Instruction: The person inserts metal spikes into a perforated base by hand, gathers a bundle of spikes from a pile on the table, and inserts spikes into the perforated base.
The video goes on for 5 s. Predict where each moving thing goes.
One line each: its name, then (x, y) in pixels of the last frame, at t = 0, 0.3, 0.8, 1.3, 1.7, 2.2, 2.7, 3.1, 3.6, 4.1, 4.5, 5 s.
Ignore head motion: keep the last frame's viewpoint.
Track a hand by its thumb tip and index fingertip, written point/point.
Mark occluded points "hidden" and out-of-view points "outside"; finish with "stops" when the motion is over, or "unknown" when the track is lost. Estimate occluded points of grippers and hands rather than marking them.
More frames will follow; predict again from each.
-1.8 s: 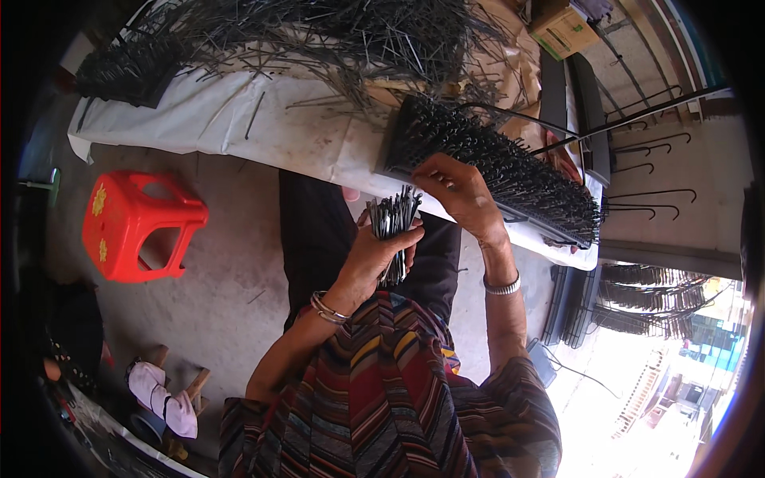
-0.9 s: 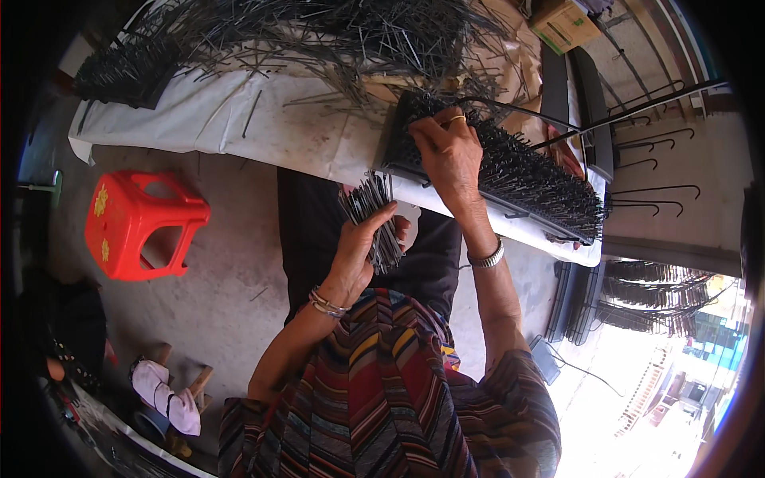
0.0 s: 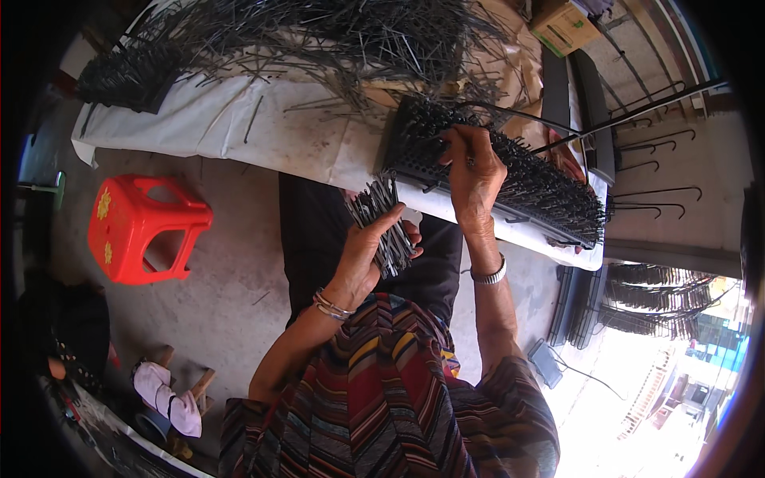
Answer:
thin metal spike: hidden hidden hidden hidden (417, 213) (444, 162) hidden hidden hidden hidden hidden hidden
thin metal spike: hidden hidden hidden hidden hidden hidden hidden hidden (413, 210) (448, 178) (447, 163) hidden
left hand: (396, 207)/(404, 212) (398, 209)/(406, 216) (401, 211)/(406, 220) (406, 213)/(412, 221) (407, 215)/(412, 218) (405, 210)/(412, 218) (410, 215)/(417, 221) (419, 221)/(416, 223) (409, 210)/(412, 216) (398, 204)/(403, 211) (403, 207)/(408, 214) (410, 215)/(415, 219)
right hand: (454, 135)/(455, 130) (453, 137)/(454, 132) (437, 131)/(437, 125) (435, 141)/(436, 131) (429, 188)/(426, 184) (456, 141)/(457, 134) (426, 146)/(425, 141) (427, 182)/(428, 167) (426, 188)/(423, 187) (470, 162)/(469, 160) (460, 146)/(460, 144) (444, 150)/(448, 140)

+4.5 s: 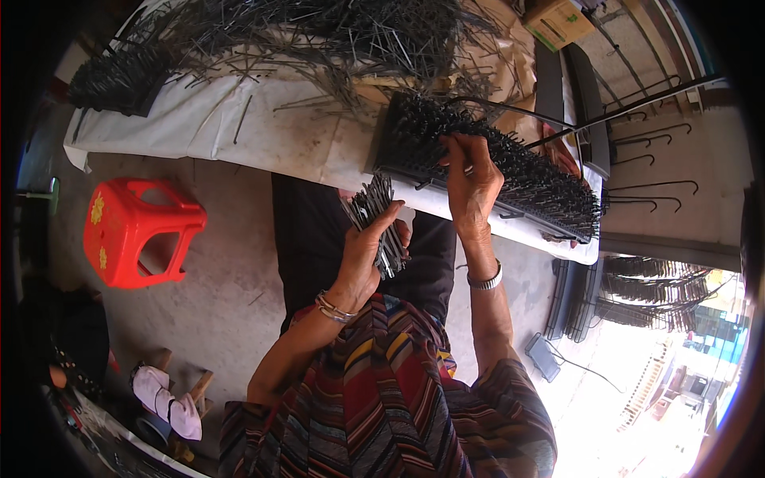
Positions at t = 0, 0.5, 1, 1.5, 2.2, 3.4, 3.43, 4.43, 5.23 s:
bundle of metal spikes: (379, 221) (384, 225) (386, 228) (376, 218) (317, 120) (363, 202) (366, 204) (360, 219) (360, 222)
thin metal spike: hidden hidden (413, 206) (404, 209) (424, 153) hidden hidden hidden hidden
left hand: (396, 206)/(402, 213) (404, 214)/(409, 218) (406, 213)/(407, 219) (393, 201)/(400, 208) (336, 118)/(330, 115) (386, 203)/(388, 206) (389, 204)/(391, 207) (378, 212)/(384, 218) (384, 218)/(389, 214)
right hand: (454, 143)/(454, 141) (437, 147)/(441, 137) (425, 183)/(426, 182) (423, 192)/(423, 189) (434, 138)/(432, 131) (394, 177)/(394, 165) (396, 179)/(395, 168) (416, 146)/(419, 139) (446, 166)/(443, 161)

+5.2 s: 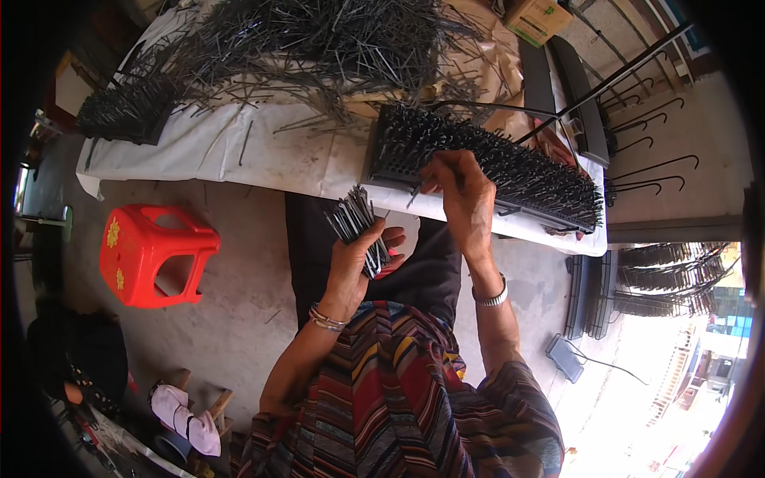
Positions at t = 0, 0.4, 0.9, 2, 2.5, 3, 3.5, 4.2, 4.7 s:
bundle of metal spikes: (360, 228) (353, 225) (362, 223) (375, 221) (370, 221) (374, 226) stops
thin metal spike: (416, 194) (410, 161) hidden hidden hidden hidden hidden hidden hidden
thin metal spike: hidden hidden hidden (407, 216) (419, 207) (421, 165) (425, 159) hidden hidden
left hand: (381, 223)/(387, 220) (366, 215)/(379, 215) (379, 215)/(386, 216) (393, 213)/(399, 214) (387, 211)/(394, 216) (391, 219)/(394, 229) (393, 221)/(396, 232) (403, 225)/(404, 230) (399, 224)/(403, 229)
right hand: (434, 167)/(431, 163) (425, 143)/(421, 141) (412, 151)/(411, 139) (406, 198)/(408, 194) (435, 177)/(440, 169) (430, 146)/(436, 139) (433, 144)/(440, 136) (415, 191)/(414, 188) (441, 152)/(443, 147)

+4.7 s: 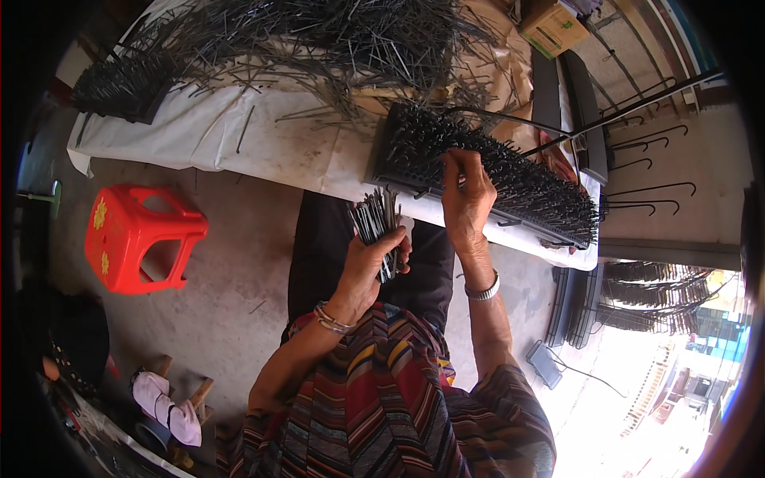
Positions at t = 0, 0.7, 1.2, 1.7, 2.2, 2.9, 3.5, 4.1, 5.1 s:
thin metal spike: hidden hidden (412, 214) (440, 190) (451, 173) hidden hidden hidden hidden
left hand: (401, 229)/(404, 234) (403, 232)/(408, 237) (404, 229)/(408, 235) (388, 215)/(395, 220) (397, 226)/(401, 232) (401, 228)/(403, 232) (397, 230)/(400, 232) (393, 221)/(397, 227) (385, 225)/(389, 227)
right hand: (450, 159)/(453, 154) (443, 182)/(443, 167) (427, 205)/(425, 208) (469, 179)/(468, 181) (463, 155)/(465, 152) (435, 157)/(437, 152) (411, 203)/(410, 202) (447, 160)/(448, 155) (447, 161)/(447, 158)

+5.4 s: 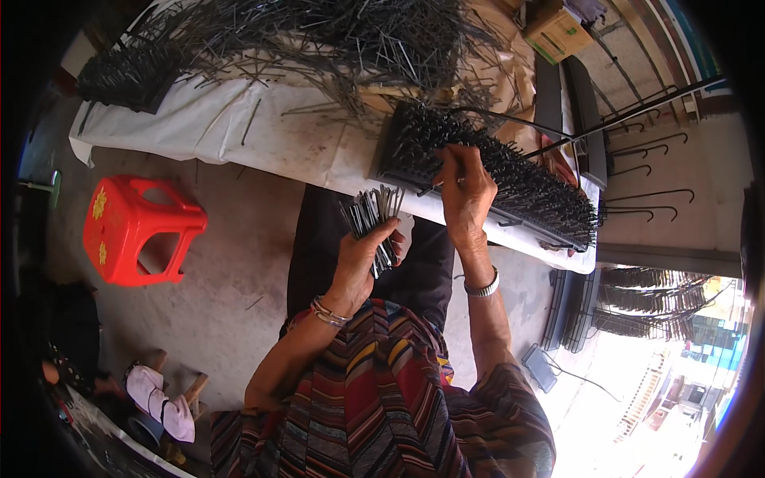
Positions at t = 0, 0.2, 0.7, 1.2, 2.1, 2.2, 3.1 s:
bundle of metal spikes: (374, 227) (376, 227) (372, 227) (364, 224) (355, 220) (353, 216) (296, 110)
left hand: (393, 222)/(394, 225) (393, 221)/(396, 225) (392, 222)/(395, 224) (385, 217)/(387, 217) (375, 212)/(376, 215) (369, 210)/(370, 214) (307, 124)/(297, 132)
right hand: (447, 155)/(448, 151) (441, 153)/(441, 149) (428, 166)/(434, 160) (448, 149)/(451, 146) (433, 159)/(432, 157) (436, 149)/(438, 146) (426, 155)/(430, 147)

